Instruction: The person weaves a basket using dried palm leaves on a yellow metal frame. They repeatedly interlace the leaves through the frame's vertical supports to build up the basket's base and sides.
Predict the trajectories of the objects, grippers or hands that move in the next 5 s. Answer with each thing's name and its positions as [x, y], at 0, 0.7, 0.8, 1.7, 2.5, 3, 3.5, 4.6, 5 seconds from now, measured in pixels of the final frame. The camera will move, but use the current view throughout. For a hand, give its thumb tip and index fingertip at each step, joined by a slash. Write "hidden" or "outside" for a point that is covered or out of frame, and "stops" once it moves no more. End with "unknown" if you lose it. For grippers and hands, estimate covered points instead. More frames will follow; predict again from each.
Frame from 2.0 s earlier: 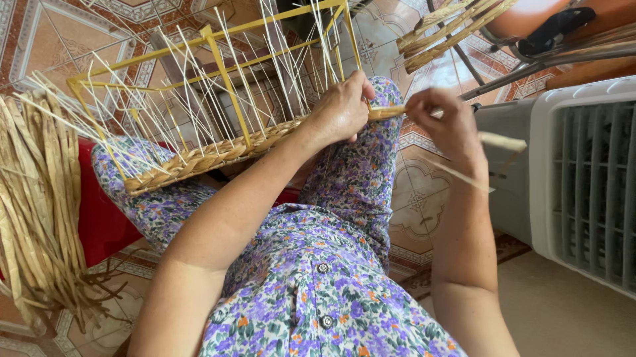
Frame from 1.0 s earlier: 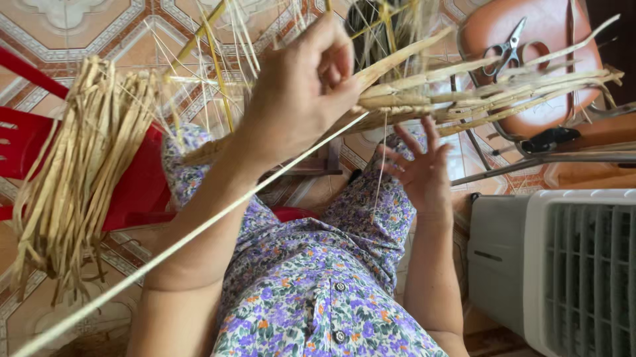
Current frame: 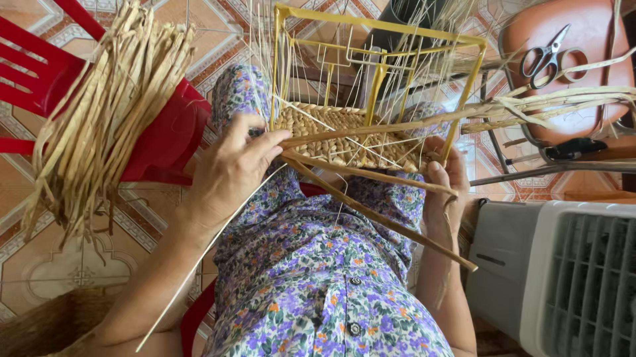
bunch of dried palm weaving strands: [368, 171] [251, 190] [246, 191] [276, 215] [281, 215] [364, 177] [368, 177] [355, 161] [352, 176]
left hand: [281, 153]/[284, 136] [275, 143]/[284, 137] [275, 142]/[284, 136] [294, 164]/[304, 159] [293, 146]/[292, 141] [307, 164]/[306, 162] [307, 166]/[308, 156] [319, 151]/[312, 150] [322, 163]/[319, 161]
right hand: [434, 165]/[438, 140] [307, 181]/[300, 159] [285, 179]/[284, 158] [292, 117]/[302, 114] [271, 211]/[271, 189] [364, 168]/[358, 145] [333, 159]/[328, 146] [345, 173]/[336, 122] [350, 144]/[358, 103]

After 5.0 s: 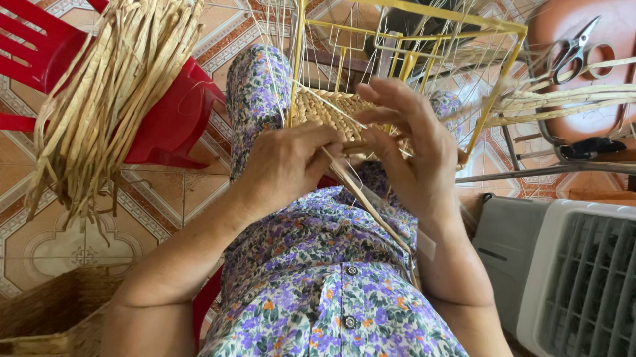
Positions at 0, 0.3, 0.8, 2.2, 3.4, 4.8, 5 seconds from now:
bunch of dried palm weaving strands: [368, 164] [361, 175] [367, 174] [345, 186] [356, 181] [386, 161] [393, 188]
left hand: [336, 150]/[332, 147] [333, 145]/[335, 141] [331, 147]/[313, 140] [338, 143]/[332, 133] [354, 144]/[351, 138] [355, 152]/[350, 145] [350, 158]/[357, 152]
right hand: [370, 129]/[383, 85] [374, 163]/[386, 159] [430, 192]/[431, 181] [375, 167]/[345, 166] [382, 165]/[378, 157] [390, 177]/[387, 160] [368, 171]/[379, 152]

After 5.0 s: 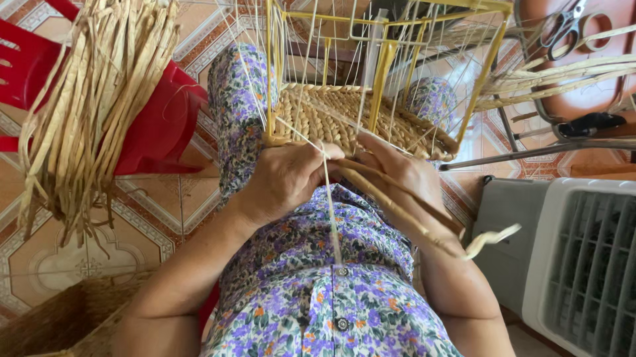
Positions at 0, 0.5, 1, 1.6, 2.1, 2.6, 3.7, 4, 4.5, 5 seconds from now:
bunch of dried palm weaving strands: [378, 186] [370, 144] [378, 164] [372, 172] [384, 173] [381, 143] [392, 176] [390, 181] [392, 180] [387, 174]
left hand: [332, 160]/[337, 153] [342, 150]/[337, 138] [351, 148]/[344, 148] [350, 149]/[331, 143] [364, 161]/[360, 148] [361, 152]/[350, 148] [366, 178]/[365, 151] [353, 152]/[369, 131] [350, 161]/[354, 134] [335, 121]/[325, 121]
right hand: [352, 171]/[363, 150] [430, 144]/[421, 151] [365, 148]/[391, 124] [389, 180]/[383, 165] [414, 176]/[413, 161] [382, 155]/[383, 125] [404, 140]/[401, 109] [399, 134]/[397, 117] [472, 180]/[452, 182] [495, 155]/[470, 137]

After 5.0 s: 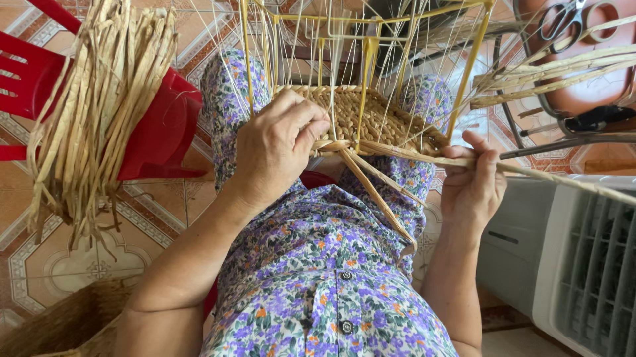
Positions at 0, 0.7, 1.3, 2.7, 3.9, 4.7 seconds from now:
bunch of dried palm weaving strands: [388, 174] [386, 171] [387, 174] [403, 172] [402, 171] [412, 179]
left hand: [328, 122]/[319, 122] [318, 98]/[310, 106] [355, 145]/[369, 145] [382, 154]/[390, 147] [397, 169]/[387, 157] [389, 143]/[396, 136]
right hand: [498, 152]/[473, 134] [481, 148]/[455, 133] [378, 220]/[373, 204] [414, 165]/[423, 160] [403, 171]/[406, 147] [457, 178]/[448, 172]

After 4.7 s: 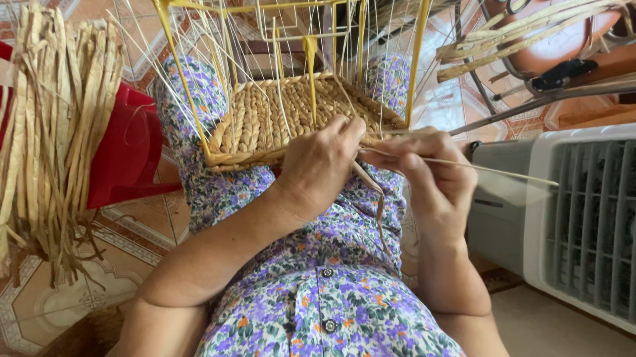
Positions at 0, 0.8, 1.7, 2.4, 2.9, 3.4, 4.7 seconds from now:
bunch of dried palm weaving strands: [373, 164] [377, 155] [379, 153] [377, 145] [383, 159] [397, 158] [386, 149]
left hand: [346, 131]/[352, 122] [347, 135]/[347, 131] [362, 141]/[355, 132] [367, 131]/[365, 130] [362, 140]/[364, 103] [369, 145]/[372, 131] [15, 133]/[13, 131]
right hand: [413, 157]/[404, 152] [418, 146]/[432, 135] [378, 131]/[375, 120] [361, 164]/[364, 156] [388, 139]/[395, 132] [388, 152]/[399, 151] [391, 176]/[399, 164]

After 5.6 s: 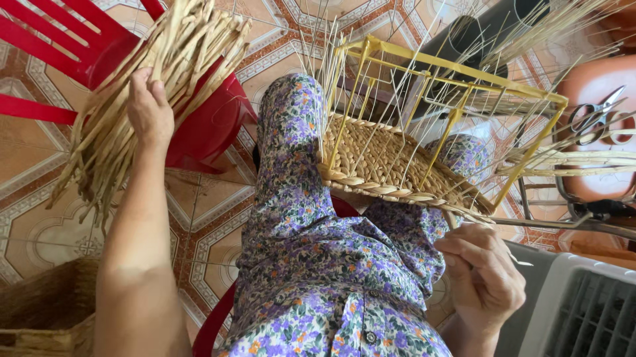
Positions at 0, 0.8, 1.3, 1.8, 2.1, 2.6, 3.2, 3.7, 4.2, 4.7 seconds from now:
yellow metal basket frame with woven base: [422, 134] [422, 134] [422, 134] [422, 134] [419, 136] [414, 135] [406, 132] [407, 131] [411, 135] [406, 131]
bunch of dried palm weaving strands: [462, 220] [462, 220] [462, 220] [462, 220] [465, 234] [465, 241] [516, 232] [460, 219] [534, 262] [471, 242]
long dried palm leaf strip: [159, 64] [332, 204] [497, 286] [499, 246] [500, 222] [486, 212] [570, 240] [539, 233] [568, 284] [512, 217]
left hand: [154, 81]/[150, 74] [278, 226]/[279, 208] [166, 98]/[172, 97] [338, 190]/[332, 189] [460, 228]/[473, 208] [465, 212]/[473, 205] [456, 209]/[460, 207] [465, 199]/[473, 186] [461, 205]/[471, 200] [479, 198]/[483, 196]
right hand: [444, 247]/[447, 241] [373, 208]/[372, 174] [606, 301]/[614, 294] [626, 303]/outside [524, 248]/[531, 241] [485, 221]/[499, 213] [460, 208]/[470, 196] [489, 241]/[498, 231] [478, 201]/[488, 190] [511, 225]/[524, 211]

